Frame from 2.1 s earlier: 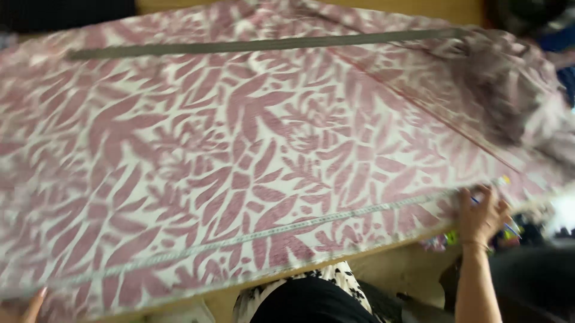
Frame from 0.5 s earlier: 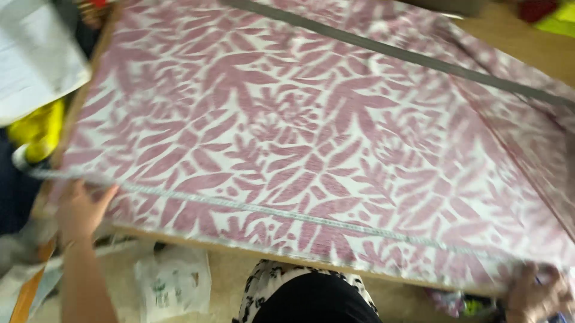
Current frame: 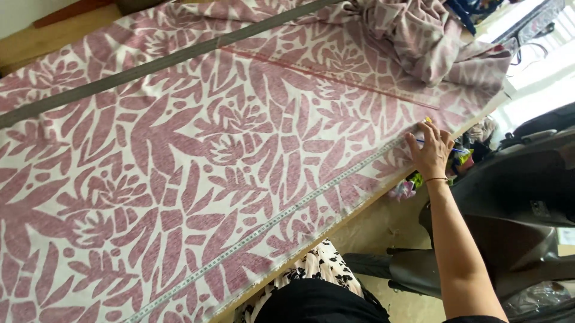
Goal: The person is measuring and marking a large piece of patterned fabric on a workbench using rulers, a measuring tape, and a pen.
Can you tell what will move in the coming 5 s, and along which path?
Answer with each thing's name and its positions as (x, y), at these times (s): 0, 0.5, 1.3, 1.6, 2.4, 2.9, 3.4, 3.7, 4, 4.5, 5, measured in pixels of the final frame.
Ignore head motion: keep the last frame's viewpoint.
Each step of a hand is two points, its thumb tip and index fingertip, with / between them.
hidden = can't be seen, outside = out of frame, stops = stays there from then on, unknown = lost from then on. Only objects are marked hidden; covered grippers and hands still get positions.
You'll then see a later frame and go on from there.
white measuring tape: (256, 233) (328, 210) (513, 98) (569, 57) stops
blue pen: (422, 141) (420, 142) (438, 137) (443, 134) (453, 127) (448, 128) (455, 127) (463, 131) (454, 136) (443, 136) (444, 135)
right hand: (408, 136)/(422, 123) (414, 139)/(418, 130) (420, 136)/(422, 129) (462, 110)/(454, 103) (446, 125)/(445, 127) (442, 127)/(441, 128) (446, 126)/(447, 128) (455, 127)/(451, 130) (443, 135)/(443, 136) (433, 136)/(433, 136) (435, 135)/(435, 134)

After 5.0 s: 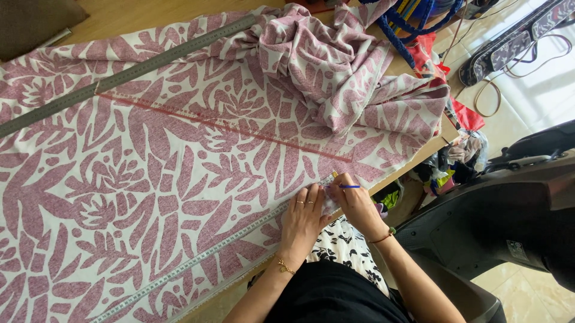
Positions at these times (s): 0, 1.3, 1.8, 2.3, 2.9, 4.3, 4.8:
blue pen: (347, 187) (347, 185) (299, 212) (286, 216) (283, 214) (214, 250) (219, 245)
left hand: (331, 216)/(318, 185) (274, 245)/(254, 221) (270, 245)/(257, 220) (269, 244)/(257, 221) (270, 245)/(256, 221) (197, 288)/(174, 268) (198, 286)/(174, 266)
right hand: (335, 187)/(337, 185) (335, 177)/(329, 176) (285, 212)/(285, 209) (271, 219)/(276, 216) (269, 219)/(275, 216) (201, 254)/(205, 252) (206, 247)/(211, 247)

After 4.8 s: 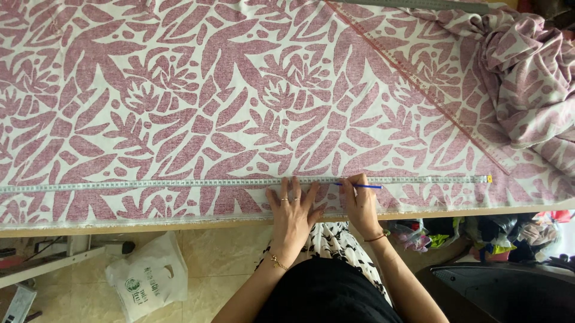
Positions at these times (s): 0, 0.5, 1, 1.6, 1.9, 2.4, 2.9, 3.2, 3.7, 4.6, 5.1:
blue pen: (358, 186) (359, 184) (362, 183) (364, 181) (358, 184) (356, 184) (285, 187) (263, 186) (263, 184) (274, 180) (266, 197)
left hand: (322, 210)/(314, 182) (322, 209)/(314, 181) (323, 209)/(316, 180) (273, 201)/(254, 178) (218, 200)/(195, 181) (211, 202)/(192, 183) (228, 224)/(205, 191) (229, 227)/(207, 192) (228, 226)/(207, 191) (230, 226)/(209, 190) (232, 230)/(215, 193)
right hand: (346, 182)/(348, 184) (348, 181)/(350, 182) (348, 179)/(350, 180) (350, 178)/(351, 182) (345, 183)/(345, 186) (342, 182)/(341, 187) (273, 186)/(273, 190) (251, 183)/(253, 186) (250, 182)/(254, 183) (261, 176)/(259, 177) (267, 198)/(267, 192)

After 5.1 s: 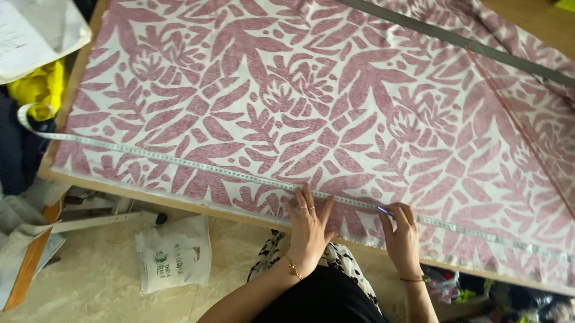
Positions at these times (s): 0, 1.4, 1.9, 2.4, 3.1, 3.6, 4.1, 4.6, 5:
white measuring tape: (265, 181) (265, 181) (265, 181) (265, 181) (258, 176) (294, 91) (288, 75) (279, 69) (277, 78)
blue pen: (385, 212) hidden hidden hidden (355, 194) (450, 87) (423, 68) (319, 82) (351, 79)
left hand: (336, 233)/(330, 193) (340, 236)/(339, 196) (314, 234)/(314, 195) (292, 221)/(290, 185) (237, 171)/(232, 171) (147, 81)/(146, 87) (151, 64)/(151, 69) (163, 70)/(164, 76) (151, 68)/(150, 72)

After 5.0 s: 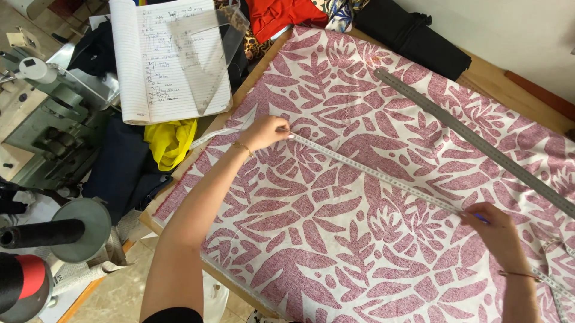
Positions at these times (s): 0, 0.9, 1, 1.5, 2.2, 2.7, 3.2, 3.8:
white measuring tape: (395, 182) (388, 169) (387, 168) (387, 164) (388, 161) (388, 165) (389, 167) (392, 169)
blue pen: (478, 217) (478, 211) (477, 210) (479, 209) (477, 204) (430, 225) (413, 221) (409, 221)
left hand: (290, 136)/(286, 138) (287, 116)/(280, 102) (290, 120)/(282, 104) (284, 113)/(279, 95) (304, 125)/(299, 104) (306, 129)/(298, 107) (291, 112)/(279, 95) (311, 133)/(307, 115)
right hand: (463, 218)/(462, 214) (461, 211)/(469, 208) (461, 211)/(469, 208) (465, 208)/(471, 205) (462, 205)/(467, 201) (439, 206)/(441, 198) (415, 205)/(416, 192) (412, 205)/(415, 192)

